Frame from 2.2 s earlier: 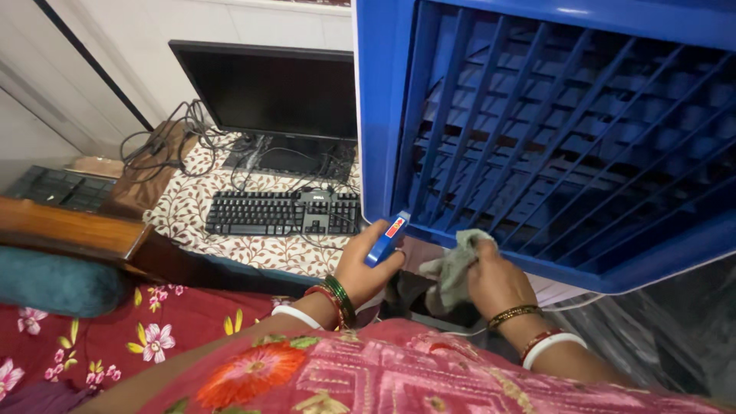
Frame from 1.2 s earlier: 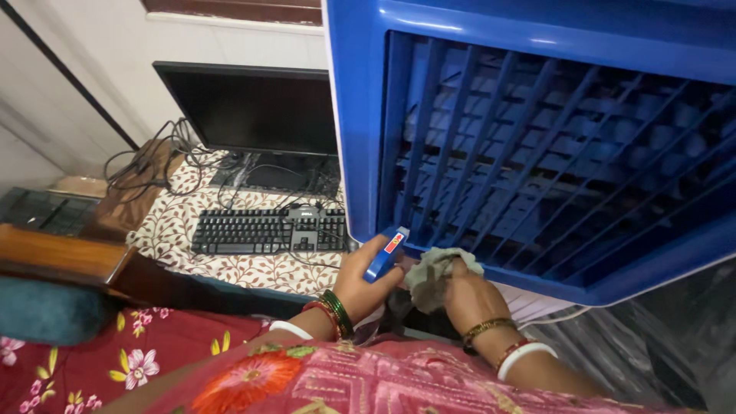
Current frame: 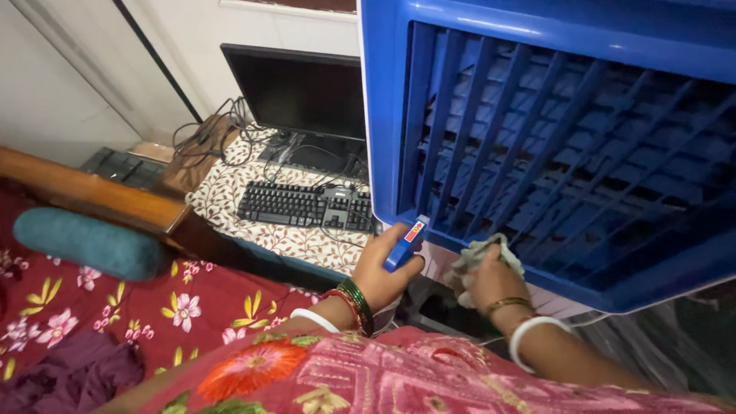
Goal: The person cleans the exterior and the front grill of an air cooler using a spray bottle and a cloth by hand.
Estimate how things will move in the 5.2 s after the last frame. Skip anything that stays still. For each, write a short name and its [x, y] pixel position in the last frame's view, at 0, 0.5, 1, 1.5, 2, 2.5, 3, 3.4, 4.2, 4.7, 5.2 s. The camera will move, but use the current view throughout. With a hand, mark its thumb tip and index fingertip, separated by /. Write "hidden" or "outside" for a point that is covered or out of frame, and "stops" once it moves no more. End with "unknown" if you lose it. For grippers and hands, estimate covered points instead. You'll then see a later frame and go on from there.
spray bottle with blue trigger head: [403, 251] [418, 257] [421, 262] [436, 264] [443, 267] [437, 266] [433, 266] [438, 267] [443, 276] [438, 277] [449, 274]
pale green cleaning cloth: [475, 265] [492, 260] [497, 260] [496, 271] [509, 269] [495, 273] [489, 273] [499, 278] [532, 266] [525, 273] [527, 277]
left hand: [420, 258]/[418, 240] [436, 264]/[432, 244] [439, 269]/[436, 251] [452, 274]/[449, 259] [461, 276]/[458, 259] [455, 275]/[452, 260] [452, 273]/[448, 255] [455, 274]/[452, 259] [461, 285]/[458, 268] [457, 286]/[454, 270] [467, 285]/[465, 269]
right hand: [470, 275]/[495, 250] [497, 275]/[506, 246] [490, 266]/[519, 238] [499, 295]/[515, 254] [510, 278]/[533, 251] [524, 263]/[532, 253] [511, 248]/[530, 244] [514, 262]/[518, 264] [519, 272]/[543, 262] [532, 281]/[542, 268] [545, 268]/[562, 260]

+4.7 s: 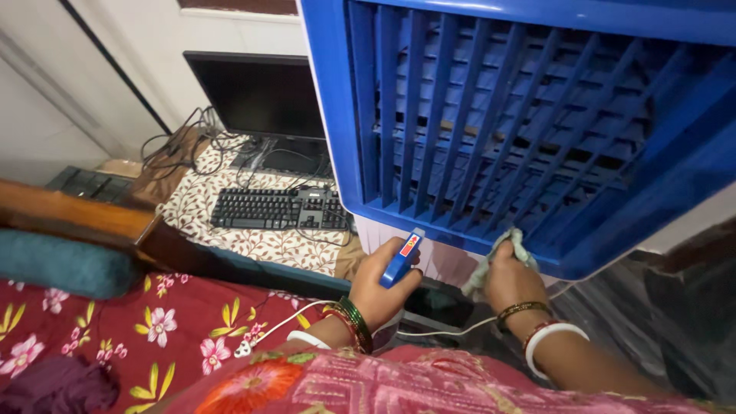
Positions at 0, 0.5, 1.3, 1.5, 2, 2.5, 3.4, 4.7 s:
spray bottle with blue trigger head: [399, 265] [409, 261] [404, 259] [407, 257] [417, 259] [422, 263] [429, 264] [448, 284]
pale green cleaning cloth: [492, 260] [493, 262] [495, 269] [511, 276] [522, 269] [510, 263] hidden [527, 309]
left hand: [417, 272]/[414, 258] [426, 271]/[425, 256] [421, 266]/[420, 252] [425, 266]/[423, 253] [435, 269]/[434, 253] [440, 272]/[437, 257] [446, 273]/[444, 260] [481, 297]/[465, 265]
right hand: [498, 267]/[509, 254] [510, 254]/[526, 245] [515, 270]/[523, 264] [532, 274]/[550, 261] [532, 275]/[560, 254] [515, 266]/[532, 254] [527, 280]/[544, 261] [580, 313]/[576, 307]

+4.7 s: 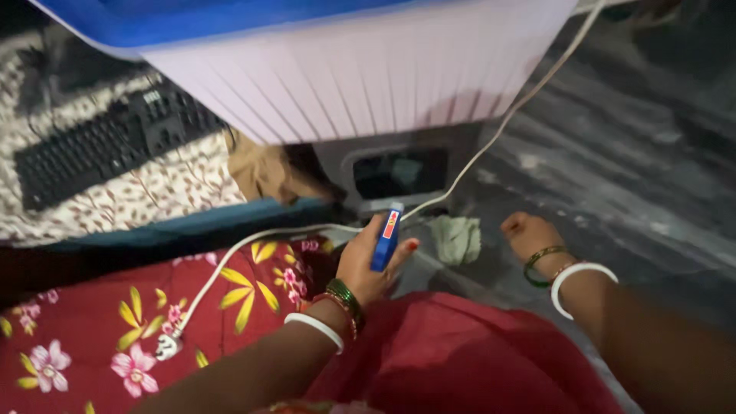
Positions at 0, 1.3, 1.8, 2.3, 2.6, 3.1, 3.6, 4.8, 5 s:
spray bottle with blue trigger head: [385, 245] [393, 240] [352, 247] [341, 247] [357, 232] [346, 208] [355, 201] [341, 200] [340, 201]
pale green cleaning cloth: [457, 239] [446, 220] [400, 260] [434, 242] [447, 201] [458, 206] [451, 215] [431, 212] [427, 222]
left hand: [416, 245]/[395, 223] [417, 244]/[411, 221] [373, 232]/[376, 220] [360, 231]/[357, 214] [380, 222]/[375, 210] [368, 203]/[362, 195] [373, 202]/[370, 194] [359, 201]/[358, 194] [359, 202]/[357, 193]
right hand: [509, 230]/[506, 227] [456, 202]/[454, 191] [408, 271]/[403, 263] [440, 198]/[436, 203] [458, 176]/[460, 172] [463, 194]/[471, 190] [467, 193]/[472, 185] [440, 207]/[448, 195] [448, 194]/[458, 181]

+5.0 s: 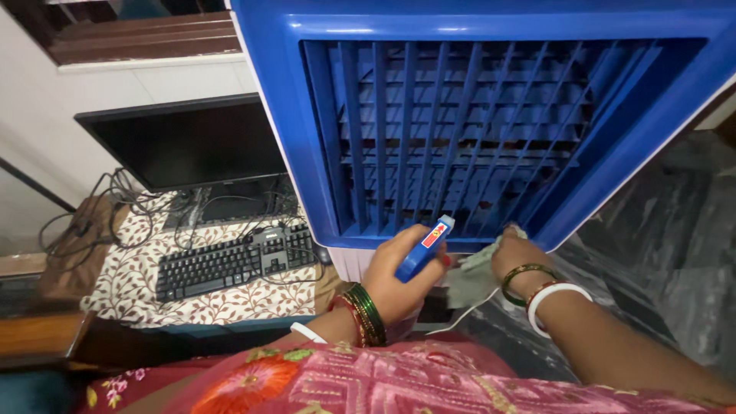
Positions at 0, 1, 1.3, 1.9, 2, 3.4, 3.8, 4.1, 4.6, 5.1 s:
spray bottle with blue trigger head: [421, 256] [420, 263] [418, 267] [396, 262] [396, 262] [388, 261] [393, 258] [385, 258] [340, 271] [341, 273]
pale green cleaning cloth: [476, 274] [481, 267] [496, 289] [441, 268] [438, 271] [441, 267] [448, 264] [451, 266] [402, 273] [410, 251]
left hand: [442, 260]/[438, 249] [440, 268]/[435, 255] [438, 270]/[433, 260] [418, 266]/[414, 256] [417, 264]/[412, 255] [405, 264]/[405, 256] [412, 263]/[408, 252] [402, 263]/[399, 252] [358, 271]/[354, 263] [361, 273]/[355, 264]
right hand: [501, 249]/[510, 235] [495, 268]/[493, 255] [518, 280]/[522, 266] [449, 268]/[462, 241] [448, 269]/[457, 242] [450, 243]/[455, 240] [455, 253]/[473, 223] [463, 258]/[471, 241] [417, 255]/[424, 238] [405, 256]/[423, 228]

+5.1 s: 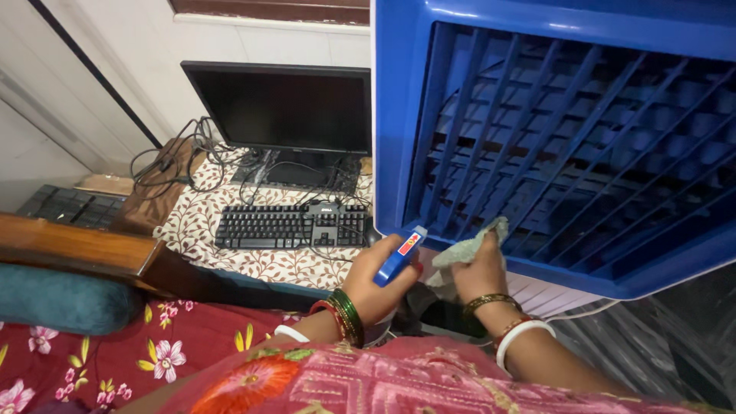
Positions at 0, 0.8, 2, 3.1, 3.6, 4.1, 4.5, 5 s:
spray bottle with blue trigger head: [397, 262] [410, 263] [497, 226] [567, 312] [552, 293] [507, 258] [492, 244] [491, 247]
pale green cleaning cloth: [463, 253] [484, 209] [603, 249] outside outside [694, 152] [643, 192] [593, 244]
left hand: [417, 268]/[412, 257] [431, 269]/[427, 253] [525, 210]/[555, 160] [619, 288]/[619, 262] [599, 278]/[602, 259] [551, 264]/[548, 253] [532, 255]/[529, 243] [531, 257]/[531, 245]
right hand: [458, 258]/[483, 232] [470, 228]/[497, 189] [644, 176]/[608, 161] outside outside outside [682, 185]/[688, 197] [599, 239]/[606, 232]

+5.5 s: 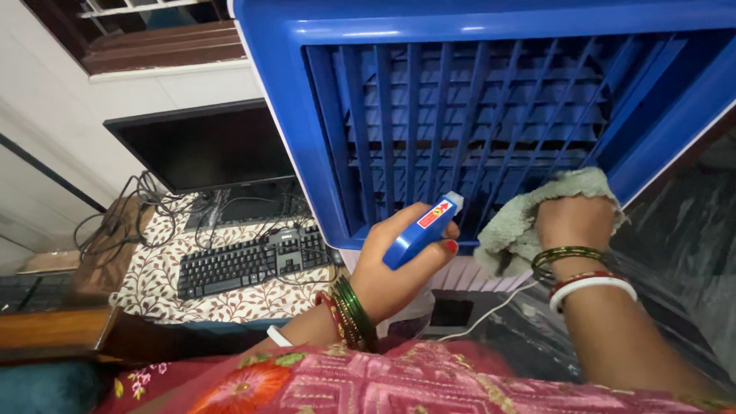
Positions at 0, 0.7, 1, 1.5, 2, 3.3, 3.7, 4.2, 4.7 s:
spray bottle with blue trigger head: [417, 246] [425, 250] [436, 250] [435, 254] [430, 255] [424, 256] [425, 256] [432, 248] [425, 243]
pale green cleaning cloth: [535, 214] [547, 193] [564, 117] [578, 108] [553, 163] [529, 217] [507, 250] [524, 216] [551, 142]
left hand: [452, 248]/[451, 237] [457, 253]/[458, 241] [466, 259]/[467, 247] [464, 264]/[465, 249] [460, 264]/[461, 246] [453, 269]/[454, 251] [453, 269]/[457, 250] [458, 260]/[462, 240] [454, 255]/[455, 236]
right hand: [552, 203]/[553, 207] [557, 183]/[561, 162] [609, 91]/[602, 82] [615, 92]/[623, 81] [577, 151]/[582, 156] [532, 206]/[541, 214] [512, 247]/[521, 248] [522, 227]/[526, 206] [532, 157]/[548, 109]

